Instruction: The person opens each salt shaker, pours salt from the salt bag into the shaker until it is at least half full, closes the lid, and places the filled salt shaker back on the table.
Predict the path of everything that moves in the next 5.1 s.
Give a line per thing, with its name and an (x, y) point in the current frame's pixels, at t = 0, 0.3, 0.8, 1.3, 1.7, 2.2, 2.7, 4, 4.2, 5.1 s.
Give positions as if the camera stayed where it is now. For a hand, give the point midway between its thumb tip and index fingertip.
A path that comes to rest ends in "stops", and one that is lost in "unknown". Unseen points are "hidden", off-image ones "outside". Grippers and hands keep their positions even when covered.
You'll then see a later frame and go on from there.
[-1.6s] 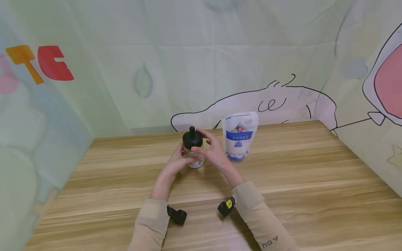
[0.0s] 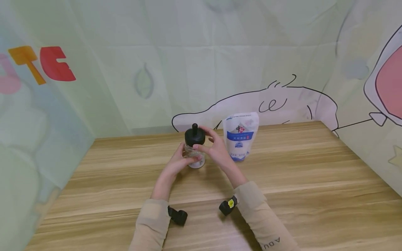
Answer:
left hand: (189, 148) (189, 148) (189, 148) (189, 148) (188, 146) (186, 144) (184, 142) (182, 136) (181, 136) (180, 130)

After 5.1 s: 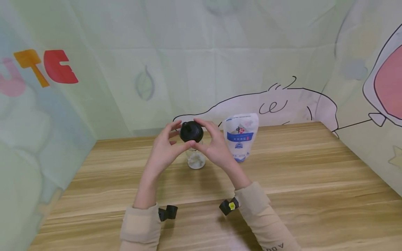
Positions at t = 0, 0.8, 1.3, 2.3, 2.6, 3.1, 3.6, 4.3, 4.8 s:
black shaker lid with white spoon: (192, 132) (188, 134) (186, 136) (182, 139) (181, 140) (179, 141) (177, 141) (172, 143) (171, 143)
left hand: (181, 131) (181, 130) (182, 132) (180, 137) (178, 137) (175, 138) (173, 140) (169, 138) (166, 139)
right hand: (185, 130) (182, 134) (181, 135) (176, 139) (175, 139) (173, 141) (173, 141) (174, 140) (176, 138)

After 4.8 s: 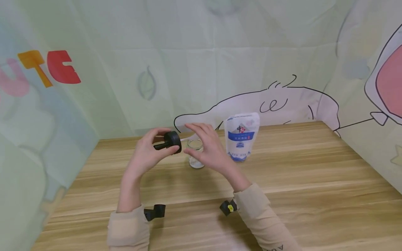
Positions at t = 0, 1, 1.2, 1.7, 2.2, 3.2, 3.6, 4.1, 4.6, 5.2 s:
black shaker lid with white spoon: (172, 142) (168, 142) (167, 143) (165, 145) (164, 147) (163, 152) (161, 153) (161, 156) (162, 158) (162, 159)
left hand: (168, 139) (163, 140) (161, 140) (159, 143) (158, 145) (158, 151) (157, 152) (158, 155) (158, 158) (158, 159)
right hand: (178, 137) (182, 136) (182, 136) (184, 135) (186, 134) (192, 131) (195, 129) (204, 125) (214, 121) (226, 117)

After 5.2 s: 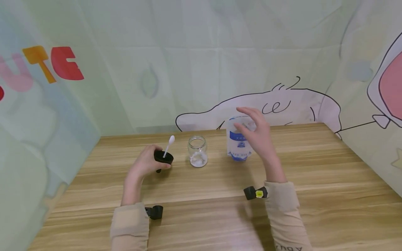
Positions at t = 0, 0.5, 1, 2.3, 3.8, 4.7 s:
right hand: (228, 116) (235, 115) (239, 116) (250, 114) (244, 122) (244, 124)

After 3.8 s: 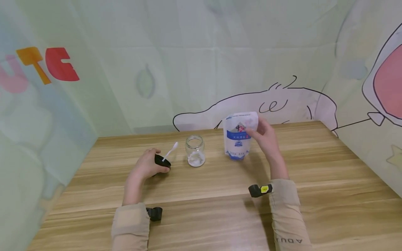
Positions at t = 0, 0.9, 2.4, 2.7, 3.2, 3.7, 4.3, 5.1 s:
left hand: (158, 159) (160, 159) (159, 154) (159, 152) (160, 149) (162, 147) (165, 146) (167, 144)

